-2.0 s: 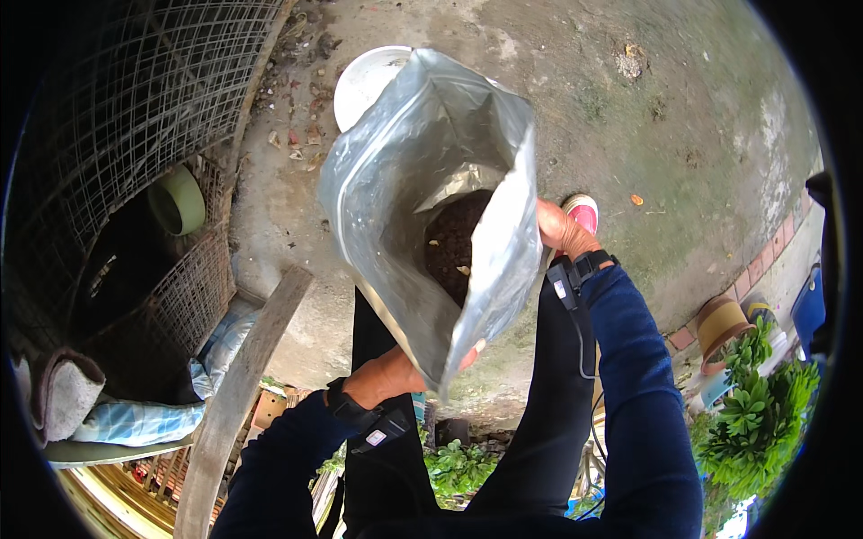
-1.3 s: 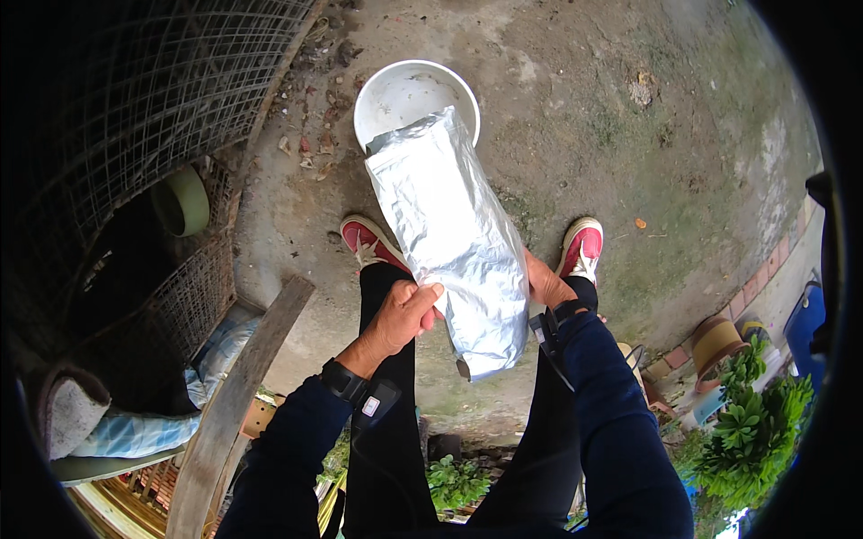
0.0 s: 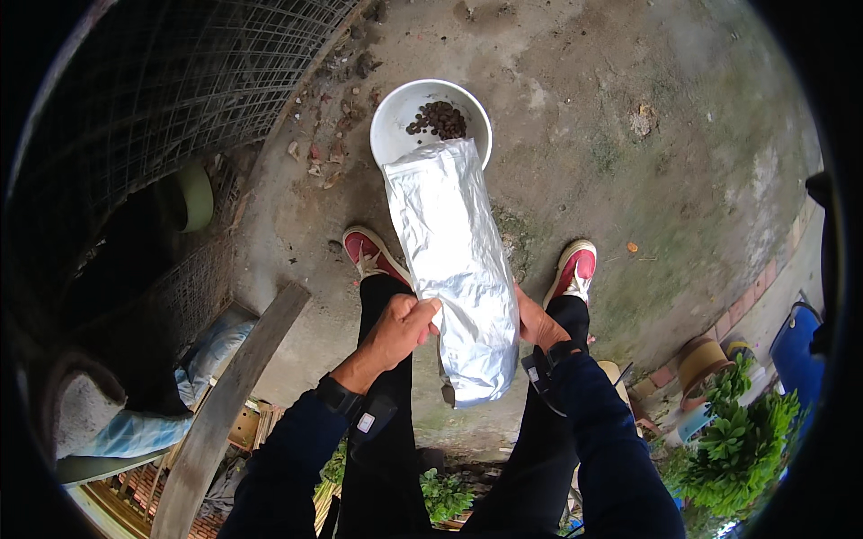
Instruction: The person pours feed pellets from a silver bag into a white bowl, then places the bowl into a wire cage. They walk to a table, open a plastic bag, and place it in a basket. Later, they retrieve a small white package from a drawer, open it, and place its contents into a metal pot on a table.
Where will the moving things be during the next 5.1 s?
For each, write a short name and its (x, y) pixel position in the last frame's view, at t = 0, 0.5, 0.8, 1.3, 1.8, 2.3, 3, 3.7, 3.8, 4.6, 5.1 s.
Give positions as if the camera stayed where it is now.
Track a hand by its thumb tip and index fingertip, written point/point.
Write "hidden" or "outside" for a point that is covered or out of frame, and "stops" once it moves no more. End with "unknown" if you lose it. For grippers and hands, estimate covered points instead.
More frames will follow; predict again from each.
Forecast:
silver foil feed bag: (454, 267) (449, 267) (448, 271) (459, 262) (468, 243) (474, 248) (483, 322) (479, 336) (478, 336) (472, 333) (467, 327)
white bowl: (431, 127) (431, 127) (431, 127) (431, 127) (431, 127) (431, 127) (431, 127) (413, 153) (387, 173) (168, 158) (251, 35)
left hand: (436, 301)/(426, 335) (433, 298)/(423, 331) (436, 313)/(426, 346) (452, 334)/(439, 349) (477, 324)/(464, 339) (484, 330)/(471, 345) (432, 280)/(434, 275) (406, 196)/(407, 188) (385, 219)/(387, 210) (191, 195)/(203, 182) (211, 110)/(234, 102)
right hand: (510, 275)/(482, 285) (509, 277)/(484, 290) (509, 279)/(484, 294) (513, 266)/(492, 277) (518, 219)/(506, 228) (485, 190)/(494, 175) (547, 340)/(537, 298) (541, 366)/(526, 322) (542, 364)/(526, 322) (527, 360)/(520, 319) (518, 351)/(518, 313)

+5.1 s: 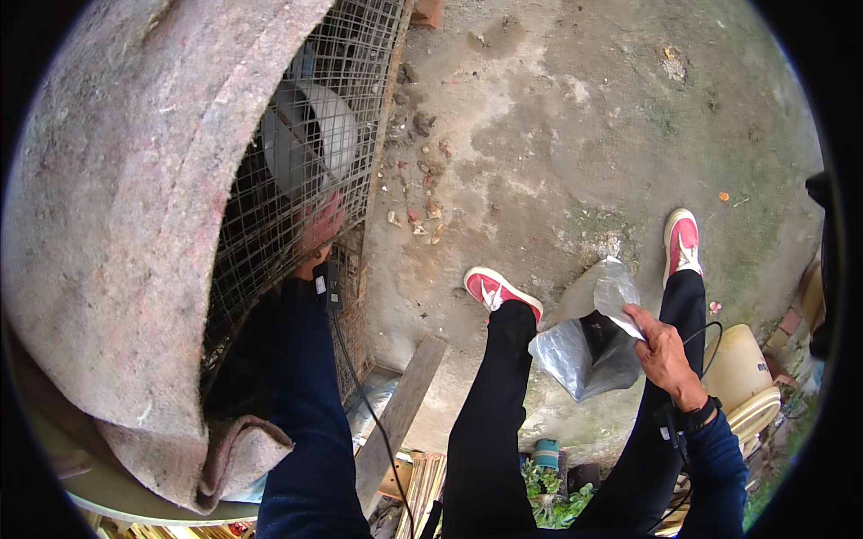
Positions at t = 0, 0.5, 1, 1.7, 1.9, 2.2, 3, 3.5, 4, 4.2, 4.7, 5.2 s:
silver foil feed bag: (591, 333) (601, 334) (626, 356) hidden hidden hidden hidden hidden hidden hidden hidden hidden
left hand: (305, 207)/(323, 195) (539, 357)/(532, 349) (605, 403)/(590, 409) unknown
right hand: (642, 342)/(633, 305) (653, 337)/(657, 324) (643, 381)/(655, 377) unknown

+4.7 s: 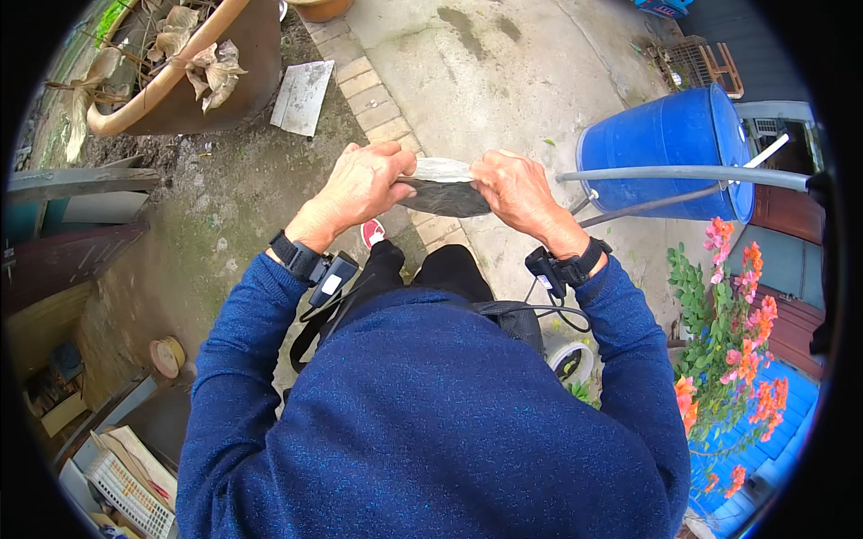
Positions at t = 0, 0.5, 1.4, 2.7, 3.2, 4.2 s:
silver foil feed bag: (444, 189) (460, 84) outside (254, 127) (171, 291) (121, 504)
left hand: (410, 186)/(403, 175) (441, 73)/(436, 67) outside (234, 145)/(237, 153) (173, 318)/(178, 323) (129, 529)/(133, 533)
right hand: (480, 183)/(479, 176) (484, 74)/(485, 67) outside (233, 109)/(229, 108) (150, 278)/(148, 279) (103, 505)/(101, 506)

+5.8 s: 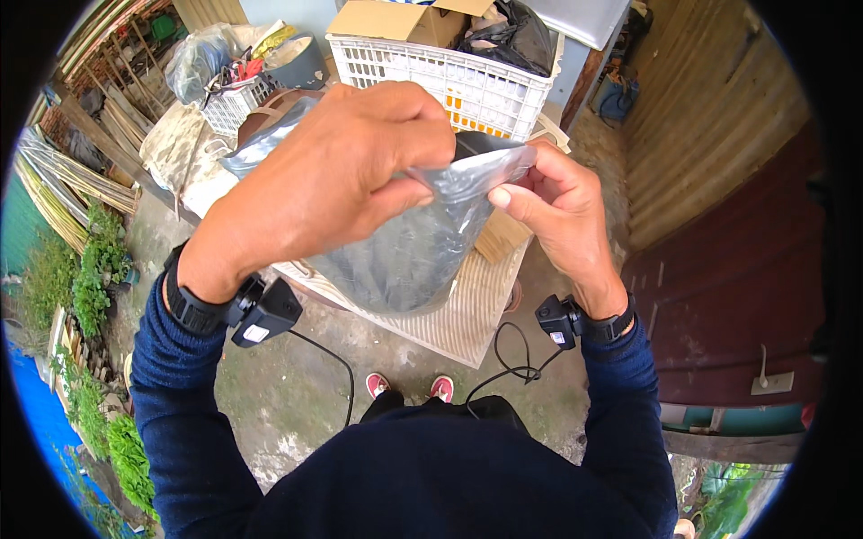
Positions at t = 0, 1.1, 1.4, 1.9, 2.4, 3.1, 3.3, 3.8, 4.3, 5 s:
silver foil feed bag: (398, 229) (390, 222) (376, 224) (381, 224) (389, 222) (382, 225) (382, 225) (372, 226) (361, 227) (354, 229)
left hand: (410, 200)/(417, 165) (452, 152)/(446, 135) (460, 156)/(458, 149) (469, 159)/(459, 149) (462, 155)/(460, 138) (425, 150)/(429, 135) (425, 155)/(428, 140) (386, 148)/(388, 133) (364, 140)/(378, 122) (354, 149)/(356, 127)
right hand: (493, 191)/(497, 180) (496, 162)/(497, 150) (498, 164)/(497, 150) (503, 170)/(501, 156) (503, 171)/(512, 174) (516, 163)/(517, 160) (519, 149)/(527, 124) (443, 151)/(448, 130) (412, 145)/(411, 129) (403, 147)/(403, 133)

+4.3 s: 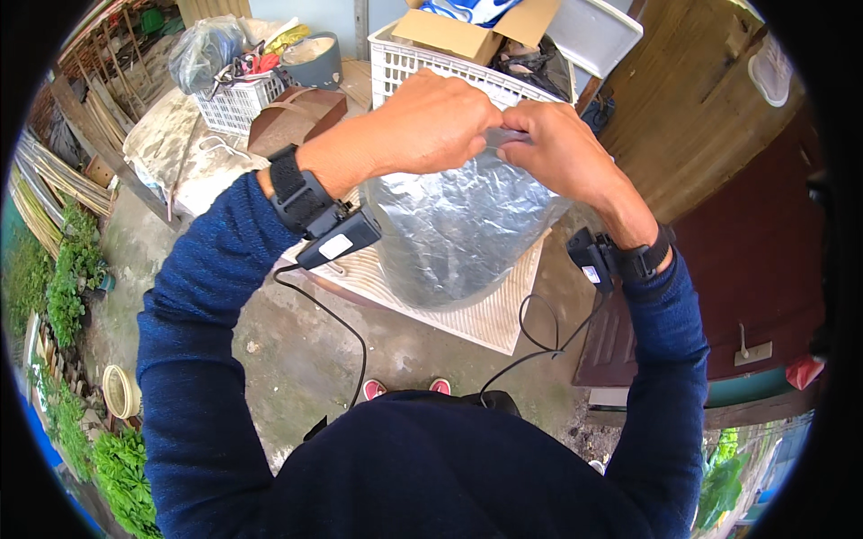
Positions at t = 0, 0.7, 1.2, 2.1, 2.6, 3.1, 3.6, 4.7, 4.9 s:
silver foil feed bag: (456, 216) (450, 217) (446, 202) (446, 213) (438, 213) (431, 214) (422, 214) (417, 213) (423, 206)
left hand: (469, 140)/(480, 127) (457, 147)/(459, 128) (408, 145)/(411, 120) (445, 141)/(449, 133) (421, 144)/(418, 137) (404, 135)/(400, 128) (403, 137)/(390, 135) (383, 140)/(389, 143) (374, 139)/(380, 142)
right hand: (510, 150)/(505, 137) (505, 151)/(504, 140) (486, 148)/(480, 137) (483, 151)/(477, 134) (483, 154)/(483, 139) (464, 147)/(476, 137) (448, 144)/(456, 133) (428, 142)/(429, 129) (440, 140)/(440, 129)

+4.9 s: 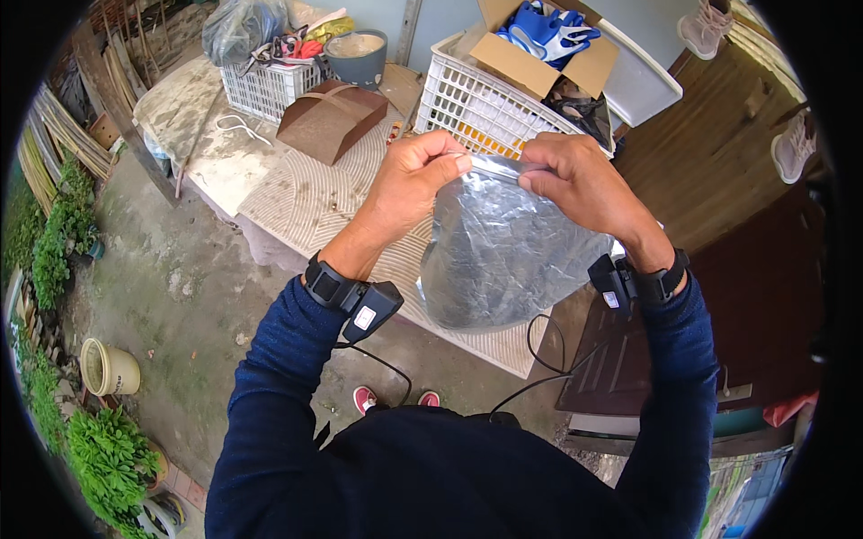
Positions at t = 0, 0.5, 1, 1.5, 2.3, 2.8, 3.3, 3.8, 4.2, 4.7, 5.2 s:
silver foil feed bag: (502, 243) (517, 246) (535, 242) (538, 242) (535, 240) (540, 254) (535, 256) (529, 257) stops
left hand: (463, 166)/(466, 170) (499, 174)/(490, 162) (488, 167)/(470, 161) (443, 151)/(429, 157) (518, 176)/(514, 150) (569, 196)/(558, 185) (556, 187)/(551, 176) (552, 187)/(554, 167) (537, 179)/(540, 161) (516, 172)/(518, 153) (506, 168)/(509, 151)
right hand: (529, 183)/(529, 172) (545, 189)/(549, 175) (618, 225)/(623, 217) (629, 231)/(632, 227) (624, 224)/(617, 212) (628, 217)/(621, 200) (590, 198)/(590, 185) (580, 196)/(576, 184) (576, 191)/(566, 180) (564, 192)/(559, 178) (562, 189)/(557, 178)

